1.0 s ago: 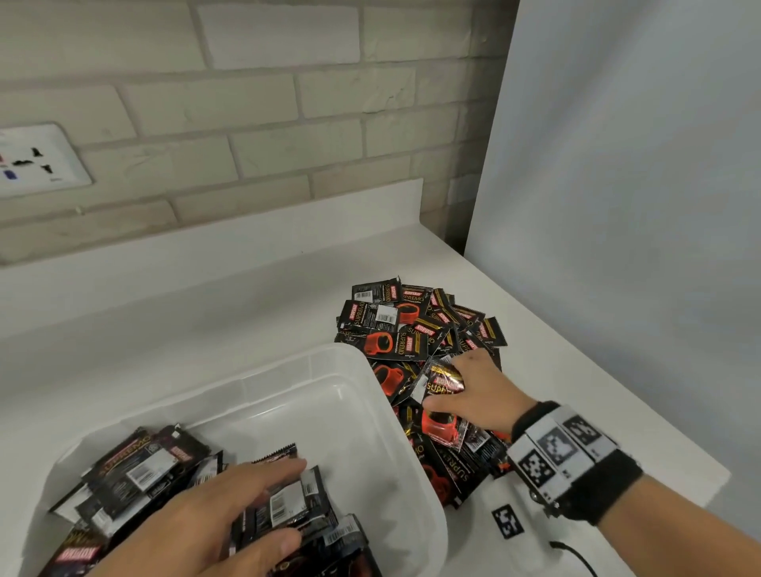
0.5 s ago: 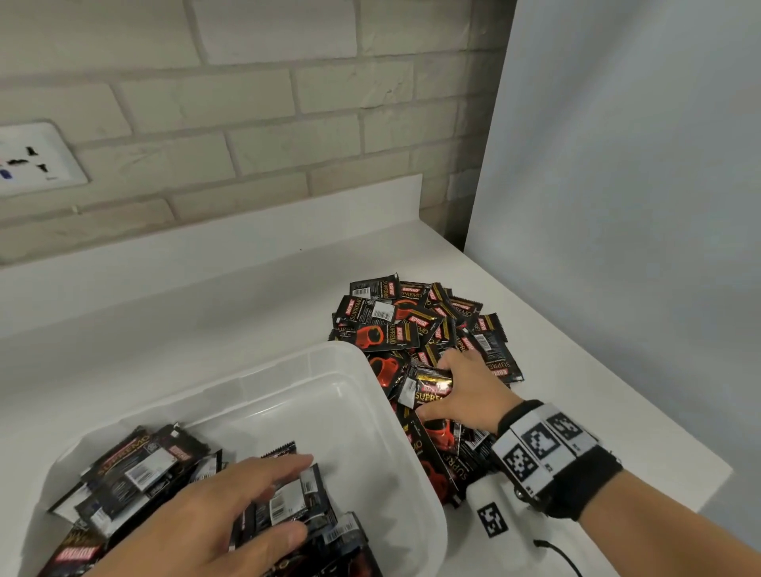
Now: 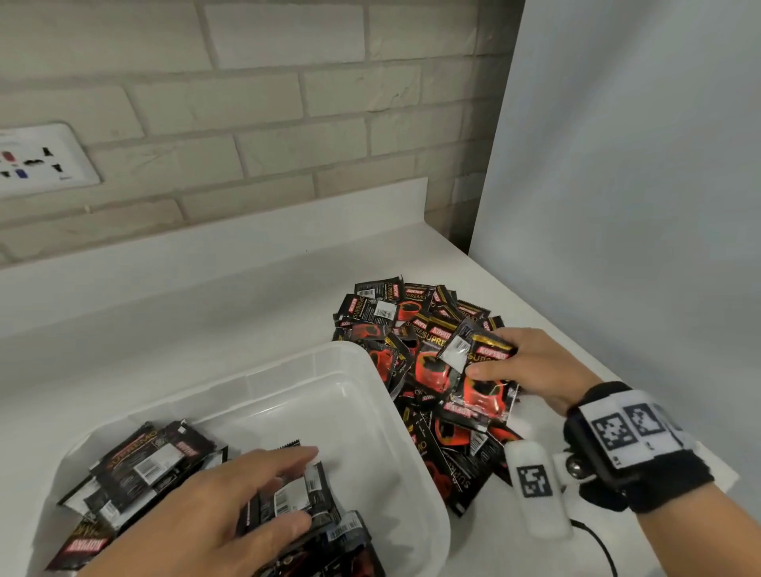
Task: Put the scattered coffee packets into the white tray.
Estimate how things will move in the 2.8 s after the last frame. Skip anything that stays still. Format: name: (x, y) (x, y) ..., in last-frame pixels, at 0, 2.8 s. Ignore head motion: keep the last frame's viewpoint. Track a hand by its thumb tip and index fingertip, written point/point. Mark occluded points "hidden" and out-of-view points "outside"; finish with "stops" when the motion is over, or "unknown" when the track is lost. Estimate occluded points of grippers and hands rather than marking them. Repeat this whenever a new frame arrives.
right hand: (463, 376)/(464, 352) (426, 468)/(462, 457)

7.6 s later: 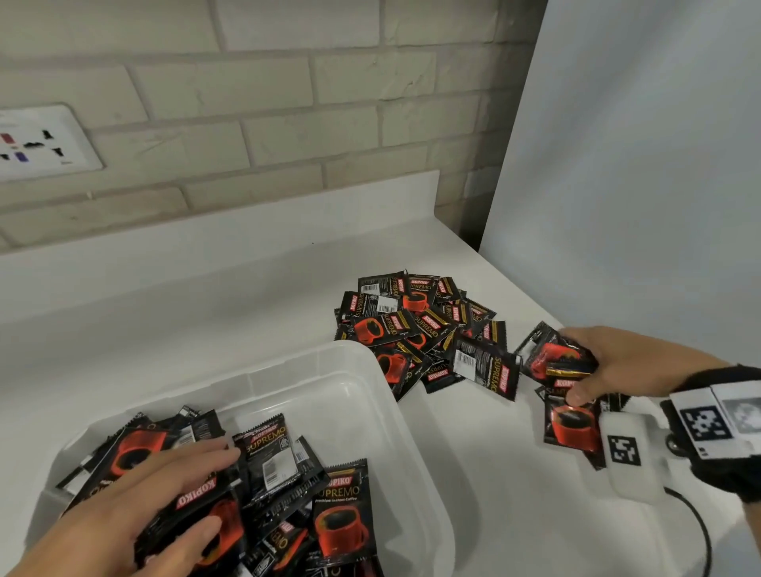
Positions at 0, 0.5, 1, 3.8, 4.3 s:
bunch of black coffee packets: (565, 390) (489, 388) (482, 370) hidden hidden
bunch of black coffee packets: (449, 324) (449, 324) (449, 324) (470, 304) (365, 331)
right hand: (567, 408)/(537, 366) (484, 401)/(475, 380) (466, 386)/(451, 345) (480, 295)/(479, 282) (365, 331)/(359, 306)

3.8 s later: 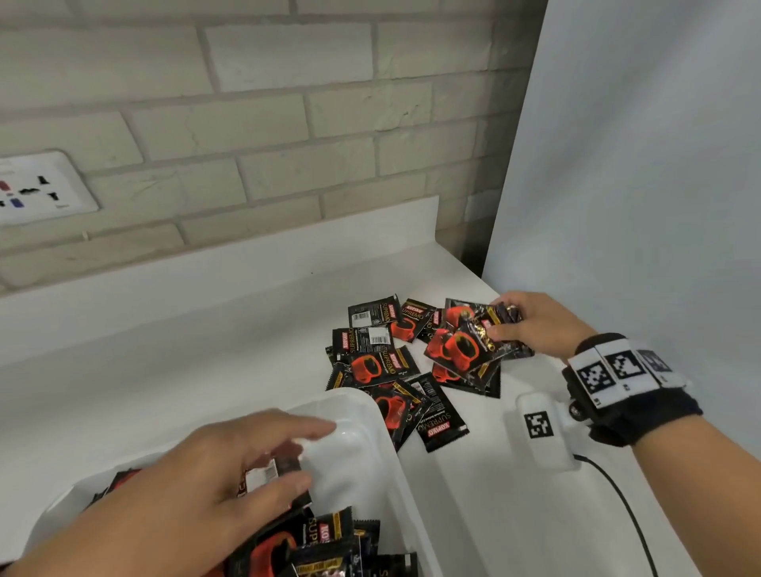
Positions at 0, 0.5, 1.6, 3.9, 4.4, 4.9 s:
bunch of black coffee packets: (472, 343) (352, 399) (194, 488) outside outside hidden
bunch of black coffee packets: (398, 402) (398, 402) (397, 403) outside outside hidden
left hand: (300, 507)/(345, 389) (367, 407)/(353, 345) outside/(193, 443) outside outside unknown
right hand: (483, 330)/(481, 315) (356, 386)/(348, 362) (375, 423)/(407, 406) outside outside unknown

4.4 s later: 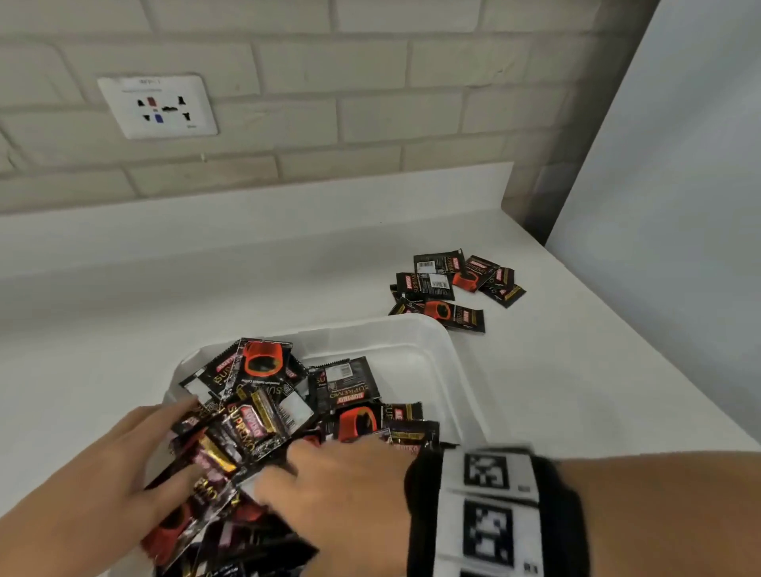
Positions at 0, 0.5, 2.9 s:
bunch of black coffee packets: (485, 278) (485, 278) (326, 321)

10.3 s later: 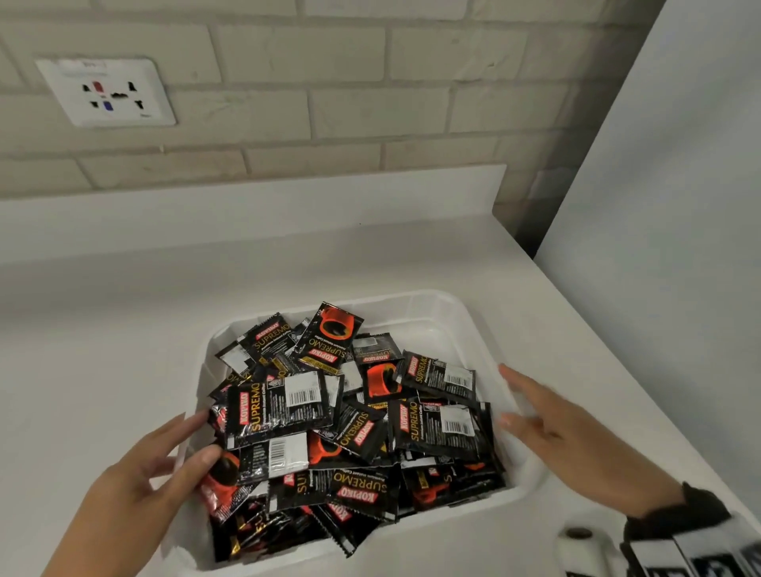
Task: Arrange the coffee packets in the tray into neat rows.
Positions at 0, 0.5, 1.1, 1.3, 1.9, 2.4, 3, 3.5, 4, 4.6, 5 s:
heap of black coffee packets: (339, 434) (328, 438) (304, 449) (311, 445) (328, 449) (339, 452) (336, 455) (332, 467) (340, 466) stops
bunch of black coffee packets: hidden hidden hidden hidden hidden hidden hidden (467, 456) (432, 437) (458, 398) (505, 381)
left hand: (230, 445)/(212, 403) (202, 446)/(188, 409) (217, 471)/(197, 417) outside/(201, 431) (284, 418)/(316, 353) (394, 366)/(404, 348) (380, 370)/(373, 374) (421, 362)/(397, 359) (386, 371)/(408, 319) (354, 454)/(357, 349) (437, 473)/(392, 354)
right hand: (492, 414)/(488, 351) (376, 363)/(382, 335) (332, 418)/(345, 372) (351, 391)/(362, 362) (410, 378)/(413, 386) (396, 406)/(428, 414) (401, 418)/(441, 413) (417, 442)/(407, 403) (410, 509)/(396, 399) (461, 404)/(431, 355) (509, 402)/(499, 385)

